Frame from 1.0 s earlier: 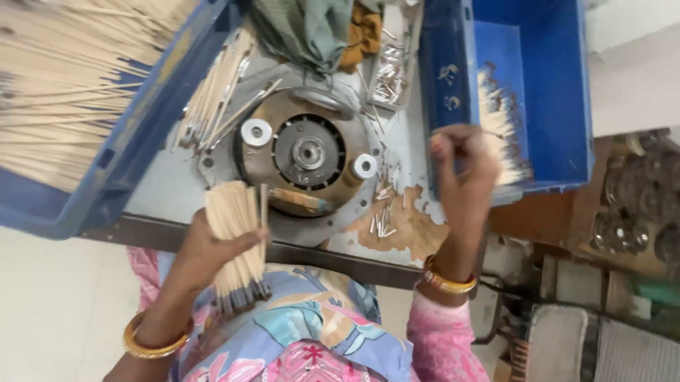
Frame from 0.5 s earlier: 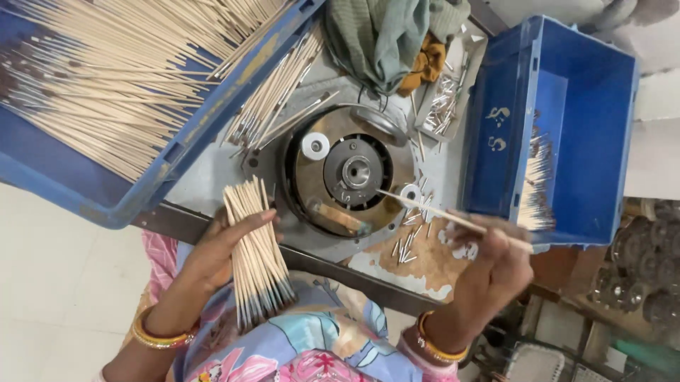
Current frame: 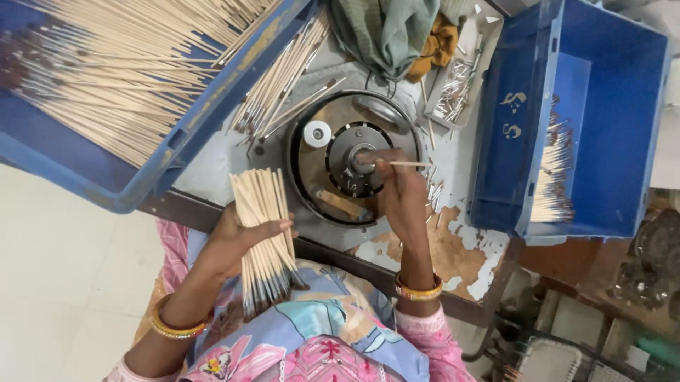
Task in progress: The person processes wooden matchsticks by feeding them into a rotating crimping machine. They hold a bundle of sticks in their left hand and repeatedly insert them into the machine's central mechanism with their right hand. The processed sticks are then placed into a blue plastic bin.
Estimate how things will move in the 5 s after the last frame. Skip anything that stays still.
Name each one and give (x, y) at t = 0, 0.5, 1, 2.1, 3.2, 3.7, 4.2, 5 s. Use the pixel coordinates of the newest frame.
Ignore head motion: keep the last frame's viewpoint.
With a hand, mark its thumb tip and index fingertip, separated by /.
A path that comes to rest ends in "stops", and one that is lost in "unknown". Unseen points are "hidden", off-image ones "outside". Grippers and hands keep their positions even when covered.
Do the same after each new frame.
large bundle of dark-tipped wooden sticks: (266, 240) (272, 234) (275, 227) (275, 231) (293, 240) (288, 246) (288, 239) (253, 237)
small bunch of wooden sticks: (395, 163) (392, 169) (339, 207) (402, 172) (429, 203) (425, 211) (423, 205) (378, 167)
left hand: (279, 227)/(278, 210) (294, 220)/(291, 206) (301, 233)/(299, 213) (303, 221)/(293, 208) (317, 238)/(310, 214) (314, 243)/(309, 218) (318, 229)/(309, 218) (267, 225)/(263, 208)
right hand: (382, 159)/(371, 156) (389, 179)/(387, 170) (332, 214)/(334, 194) (400, 181)/(406, 167) (414, 192)/(407, 194) (409, 198)/(404, 202) (405, 199)/(403, 197) (371, 165)/(371, 159)

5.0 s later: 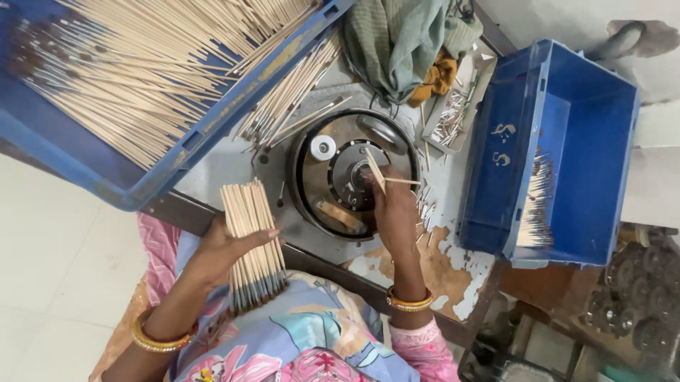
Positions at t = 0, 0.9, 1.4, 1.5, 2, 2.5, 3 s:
large bundle of dark-tipped wooden sticks: (253, 244) (284, 240) (256, 241) (252, 243) (282, 227) (261, 241) (266, 238)
small bunch of wooden sticks: (382, 183) (393, 218) (385, 184) (383, 184) (460, 228) (404, 184) (390, 185)
left hand: (268, 232)/(264, 215) (311, 249)/(310, 219) (273, 220)/(269, 207) (267, 232)/(261, 209) (313, 240)/(308, 210) (279, 235)/(275, 215) (287, 217)/(286, 213)
right hand: (376, 180)/(376, 174) (385, 232)/(375, 228) (380, 191)/(384, 170) (379, 189)/(381, 176) (391, 228)/(387, 227) (379, 191)/(374, 183) (396, 192)/(398, 185)

